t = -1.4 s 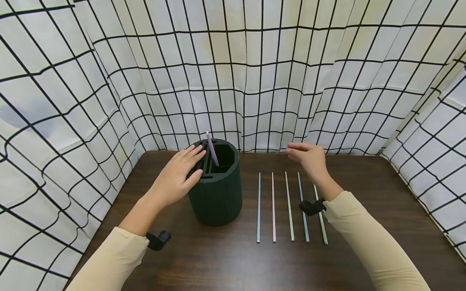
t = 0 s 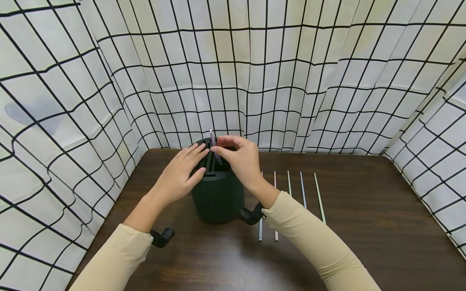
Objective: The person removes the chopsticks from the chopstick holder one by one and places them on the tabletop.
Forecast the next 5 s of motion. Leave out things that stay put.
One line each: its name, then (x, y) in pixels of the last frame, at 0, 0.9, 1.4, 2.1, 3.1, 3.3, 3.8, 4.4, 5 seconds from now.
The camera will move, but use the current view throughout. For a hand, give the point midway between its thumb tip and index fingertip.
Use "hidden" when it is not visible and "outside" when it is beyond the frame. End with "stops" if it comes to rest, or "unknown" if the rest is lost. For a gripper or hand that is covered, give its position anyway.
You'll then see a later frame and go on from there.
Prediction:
purple chopstick: (216, 147) (222, 145) (247, 127) (332, 141) (338, 200) (337, 203) (336, 206) (329, 191) (329, 191)
right hand: (206, 144) (211, 136) (247, 111) (328, 111) (323, 171) (318, 177) (317, 181) (305, 163) (253, 144)

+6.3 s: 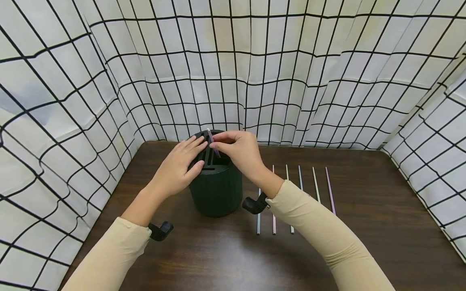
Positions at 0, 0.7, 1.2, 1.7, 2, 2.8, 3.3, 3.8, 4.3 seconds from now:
purple chopstick: (213, 143) (232, 126) (279, 115) (333, 137) (348, 148) (366, 187) (360, 199) (359, 196) (358, 192)
right hand: (202, 142) (225, 113) (285, 92) (332, 108) (345, 119) (347, 159) (337, 171) unknown

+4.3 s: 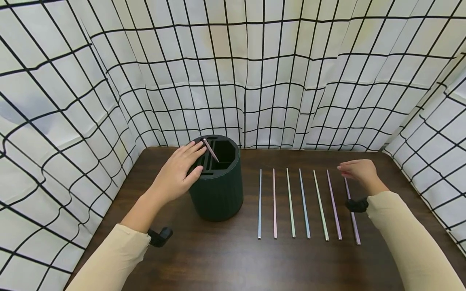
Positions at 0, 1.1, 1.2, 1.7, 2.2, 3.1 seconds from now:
pink chopstick: (211, 150) (211, 150) (211, 150) (210, 149) (216, 144) (297, 145)
right hand: (327, 167) (231, 142) (225, 143) (200, 151) (205, 139) (305, 110)

